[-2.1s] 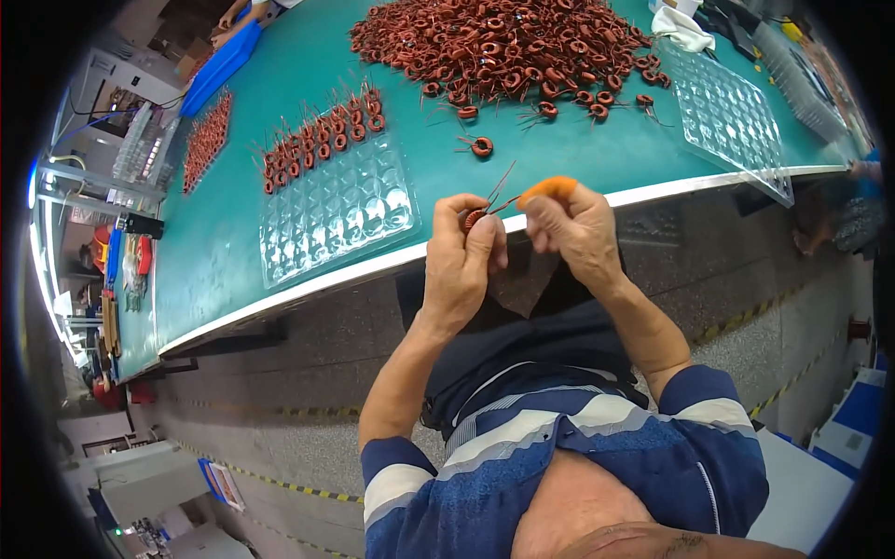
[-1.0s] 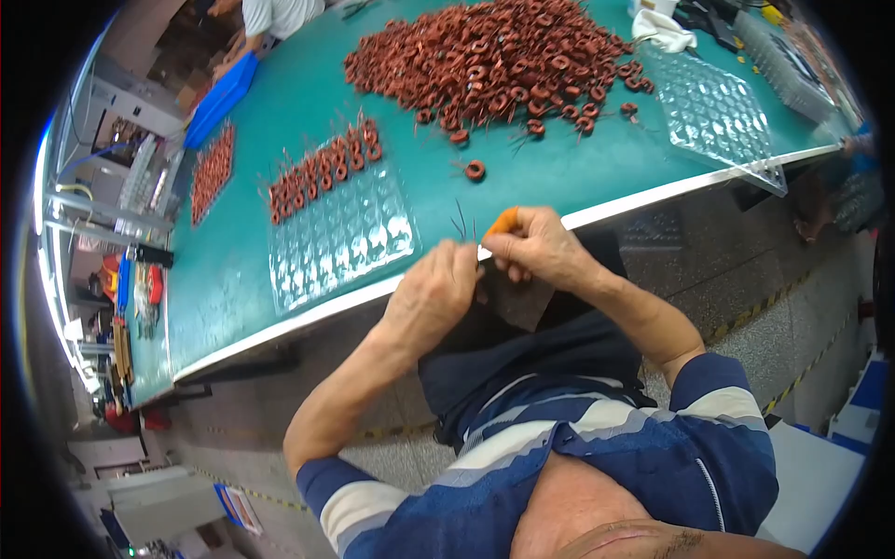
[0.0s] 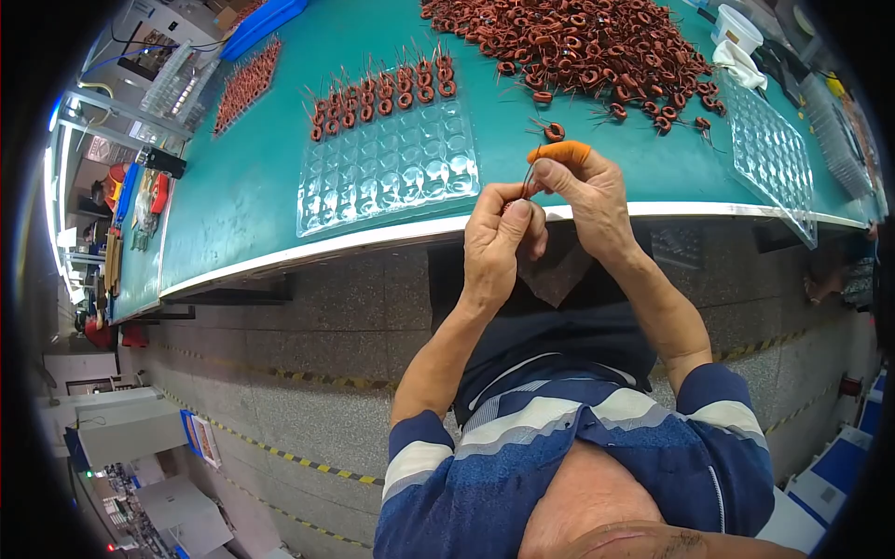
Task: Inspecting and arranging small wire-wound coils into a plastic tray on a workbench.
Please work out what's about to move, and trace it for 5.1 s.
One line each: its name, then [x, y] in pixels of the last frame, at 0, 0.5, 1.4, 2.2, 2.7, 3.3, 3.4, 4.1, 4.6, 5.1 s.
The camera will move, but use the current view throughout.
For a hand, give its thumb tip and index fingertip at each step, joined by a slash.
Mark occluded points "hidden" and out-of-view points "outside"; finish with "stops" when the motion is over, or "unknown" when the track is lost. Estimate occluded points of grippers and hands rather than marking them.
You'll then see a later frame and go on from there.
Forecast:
copper wire-wound ring coil: [517, 210] [471, 203] [449, 104] stops
copper wire-wound ring coil: [554, 133] [554, 133] [554, 133] [523, 137] [498, 177] [501, 171] [507, 166] [505, 175] [529, 210] [524, 210]
left hand: [518, 199]/[534, 193] [482, 196]/[489, 189] [462, 180]/[442, 157] [526, 172]/[501, 133] [502, 175]/[511, 159] [496, 163]/[507, 153] [509, 167]/[517, 160] [523, 183]/[520, 156] [534, 198]/[547, 199] [538, 211]/[544, 200]
right hand: [542, 164]/[534, 158] [493, 182]/[497, 177] [449, 87]/[453, 80] [518, 134]/[519, 128] [516, 156]/[513, 153] [535, 164]/[536, 155] [546, 157]/[545, 151] [541, 174]/[525, 175] [571, 186]/[562, 172] [560, 203]/[556, 187]

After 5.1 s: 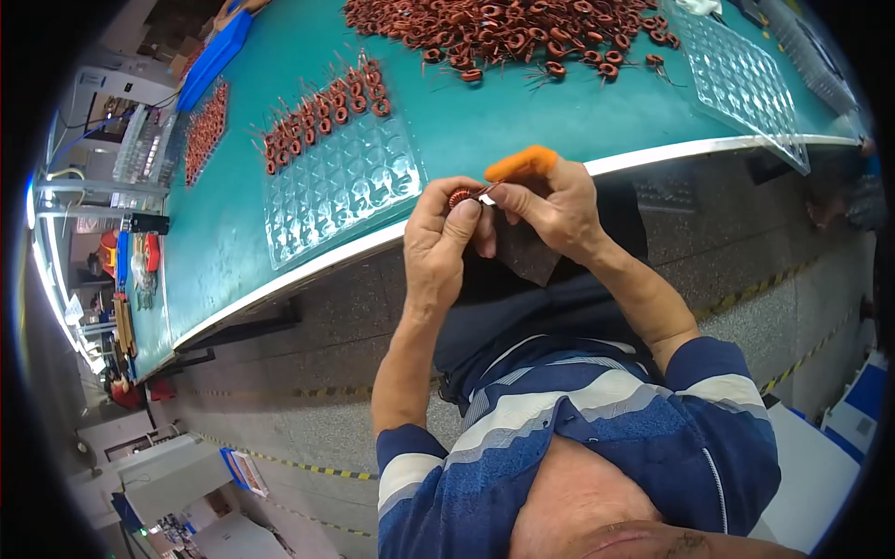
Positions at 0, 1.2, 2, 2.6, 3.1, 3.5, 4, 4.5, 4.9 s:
copper wire-wound ring coil: [463, 201] [422, 221] [411, 212] [389, 212] [351, 118] stops
copper wire-wound ring coil: hidden hidden hidden hidden hidden hidden outside [456, 95] [443, 120]
left hand: [473, 200]/[481, 185] [453, 227]/[436, 202] [414, 207]/[423, 190] [398, 208]/[402, 194] [366, 182]/[345, 172] [410, 205]/[375, 178] [388, 190]/[363, 169] [449, 92]/[452, 80] [433, 100]/[453, 100]
right hand: [494, 187]/[490, 169] [447, 198]/[457, 196] [424, 206]/[419, 182] [410, 196]/[408, 165] [359, 97]/[354, 92] [429, 41]/[423, 15] outside [456, 66]/[455, 58] [471, 110]/[471, 106]

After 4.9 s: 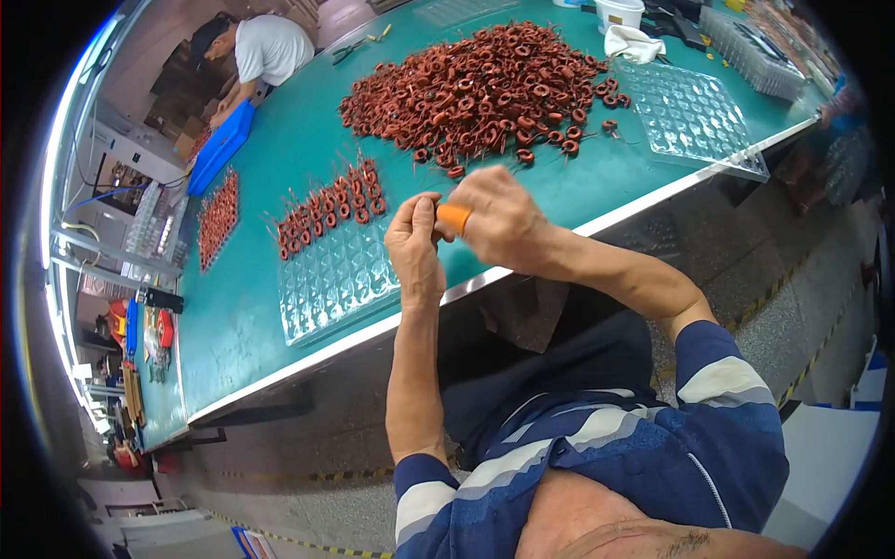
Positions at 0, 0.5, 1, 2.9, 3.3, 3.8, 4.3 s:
copper wire-wound ring coil: [435, 217] [423, 219] [432, 244] [431, 268] [432, 271] [311, 251] [343, 225]
left hand: [425, 200]/[442, 198] [437, 213]/[433, 195] [432, 229]/[447, 231] [436, 264]/[443, 245] [434, 265]/[439, 257] [320, 236]/[320, 235] [346, 211]/[336, 207]
right hand: [456, 207]/[456, 203] [464, 190]/[458, 199] [462, 190]/[465, 204] [442, 249]/[443, 237] [444, 244]/[449, 230] [479, 144]/[478, 130] [474, 92]/[463, 77]

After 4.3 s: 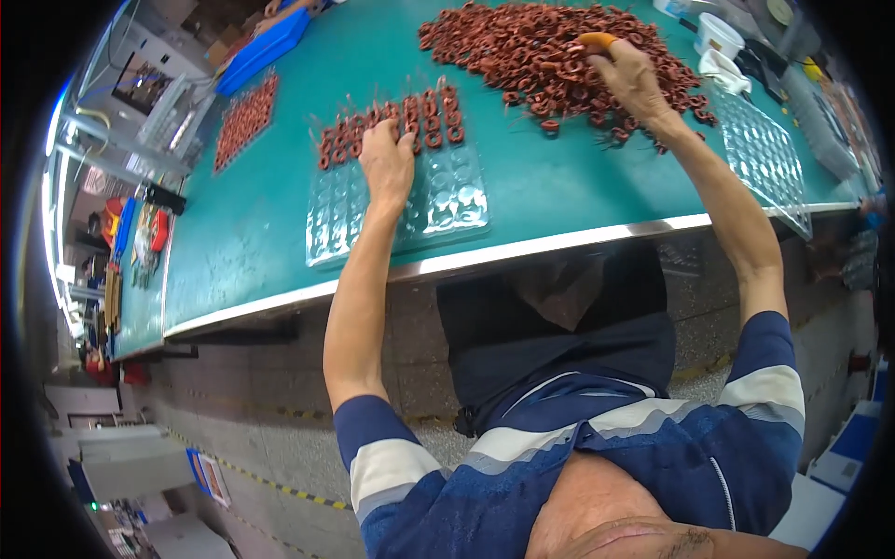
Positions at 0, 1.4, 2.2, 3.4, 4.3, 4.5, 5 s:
copper wire-wound ring coil: [592, 59] [552, 149] [547, 183] [522, 212] [511, 199] [521, 215] [520, 209]
left hand: [413, 131]/[401, 124] [554, 150]/[551, 140] [546, 172]/[542, 154] [527, 188]/[534, 191] [519, 200]/[506, 183] [529, 227]/[521, 197] [508, 194]/[516, 173]
right hand: [592, 56]/[584, 39] [563, 132]/[555, 133] [572, 169]/[579, 157] [569, 159]/[559, 170] [536, 180]/[529, 198] [533, 183]/[531, 195] [542, 178]/[539, 196]

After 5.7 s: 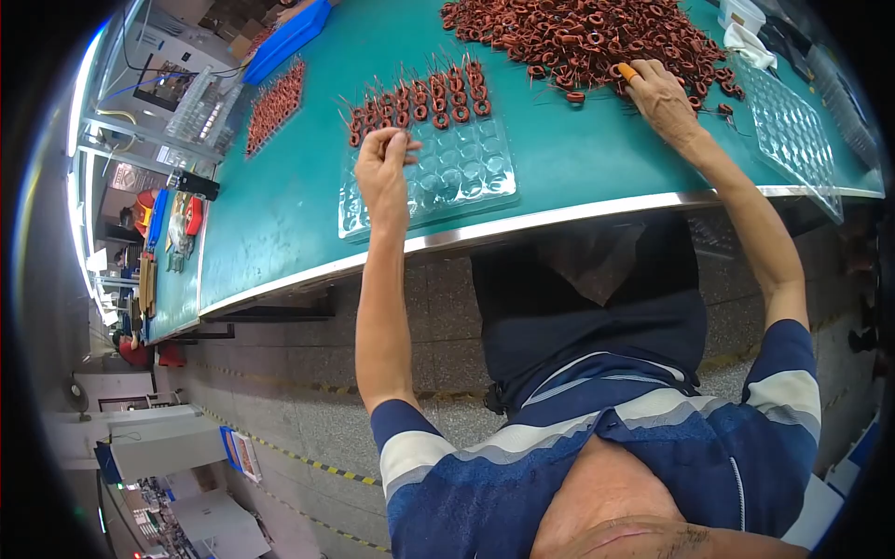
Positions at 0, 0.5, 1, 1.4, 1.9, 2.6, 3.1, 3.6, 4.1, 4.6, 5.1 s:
copper wire-wound ring coil: [396, 144] [415, 125] [425, 127] stops
copper wire-wound ring coil: hidden [651, 48] [578, 97] [581, 125] [575, 123] [565, 120] [585, 134] [591, 137] [601, 152] [597, 150] [570, 155]
left hand: [403, 134]/[405, 131] [416, 118]/[412, 117] [570, 92]/[581, 91] [593, 134]/[588, 115] [571, 127]/[581, 119] [576, 118]/[571, 100] [599, 138]/[595, 112] [600, 138]/[594, 111] [597, 140]/[599, 140] [599, 143]/[600, 128] [585, 157]/[577, 141]
right hand: [634, 81]/[629, 65] [647, 34]/[645, 34] [592, 86]/[589, 81] [597, 94]/[586, 95] [584, 138]/[591, 132] [616, 108]/[584, 105] [608, 119]/[593, 138] [626, 130]/[615, 138] [620, 154]/[617, 157] [623, 148]/[624, 145] [619, 151]/[602, 167]

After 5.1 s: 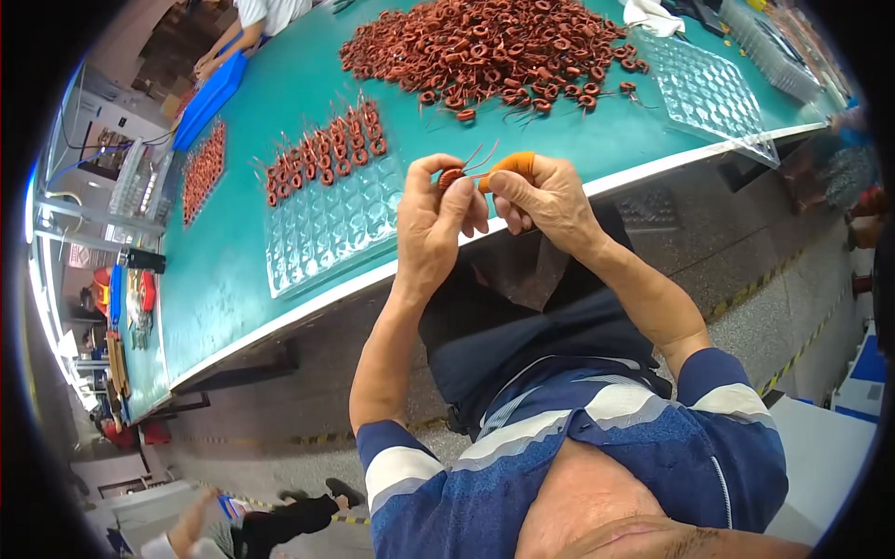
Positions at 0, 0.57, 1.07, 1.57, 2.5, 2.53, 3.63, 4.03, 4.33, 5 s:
copper wire-wound ring coil: [452, 180] [452, 182] [460, 177] [456, 181] [469, 206] [469, 207] [454, 213] [459, 222] [460, 230] [474, 256]
left hand: [465, 179]/[458, 164] [464, 182]/[450, 161] [471, 176]/[471, 162] [470, 172]/[482, 167] [486, 208]/[477, 192] [487, 211]/[478, 195] [458, 200]/[467, 190] [477, 222]/[466, 203] [480, 230]/[470, 212] [480, 250]/[493, 240]
right hand: [499, 165]/[489, 184] [471, 173]/[473, 188] [489, 166]/[488, 178] [490, 162]/[488, 164] [497, 194]/[502, 172] [496, 197]/[502, 175] [491, 177]/[485, 185] [490, 221]/[478, 164] [486, 218]/[475, 181] [491, 222]/[486, 212]

